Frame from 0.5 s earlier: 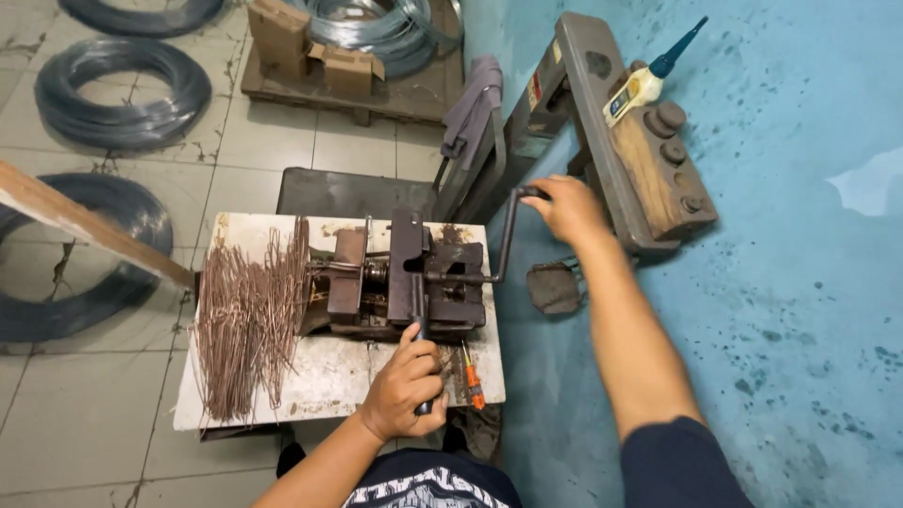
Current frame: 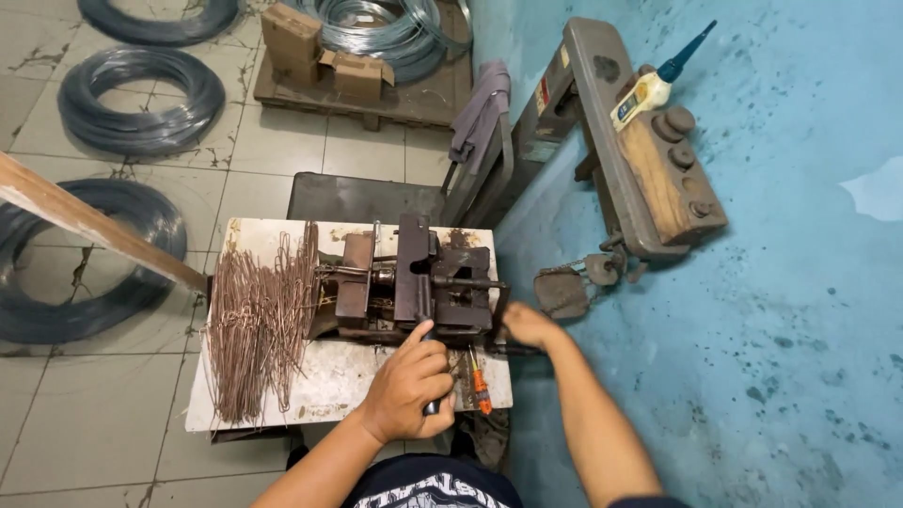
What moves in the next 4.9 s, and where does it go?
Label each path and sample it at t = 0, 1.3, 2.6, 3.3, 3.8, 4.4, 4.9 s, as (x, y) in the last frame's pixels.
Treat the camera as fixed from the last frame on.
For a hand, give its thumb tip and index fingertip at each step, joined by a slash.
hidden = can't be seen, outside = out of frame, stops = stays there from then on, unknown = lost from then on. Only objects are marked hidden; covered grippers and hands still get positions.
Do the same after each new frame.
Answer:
metal crank handle: (501, 309) (552, 334) (536, 321) (521, 318) (517, 300) stops
dark metal clamp lever: (420, 291) (410, 148) (405, 136) stops
left hand: (451, 393)/(442, 394) (413, 141)/(403, 98) (381, 265)/(380, 272) (288, 260)/(289, 256) (270, 318)/(280, 314) (296, 314)/(308, 306) (270, 316)/(280, 324)
right hand: (503, 313)/(504, 312) (522, 358)/(537, 375) (513, 353)/(525, 351) (504, 352)/(519, 336) (498, 363)/(504, 338) (507, 376)/(512, 357) (503, 372)/(507, 353)

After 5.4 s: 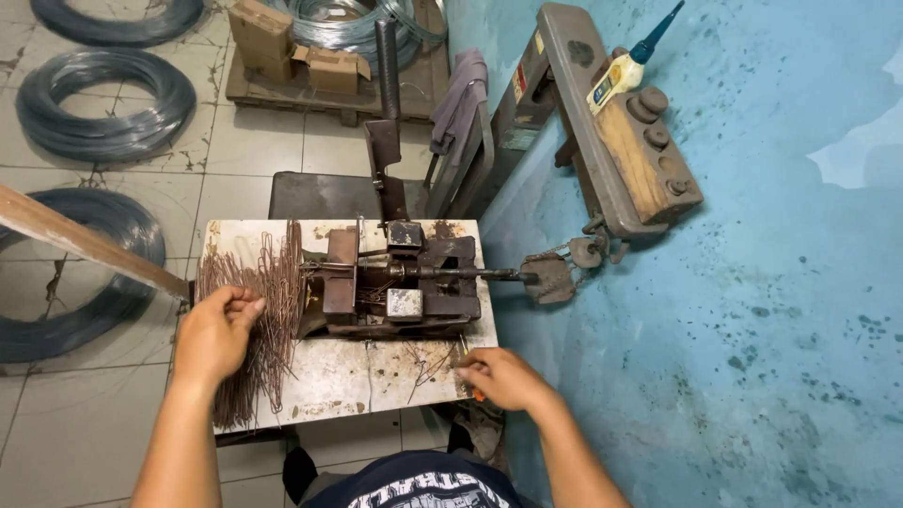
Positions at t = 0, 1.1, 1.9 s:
thin copper wire piece: (262, 305) (397, 276) (385, 278)
left hand: (263, 312)/(256, 307) (363, 311)/(358, 299) (372, 297)/(368, 273)
right hand: (462, 378)/(459, 372) (443, 279)/(444, 280) (409, 287)/(412, 292)

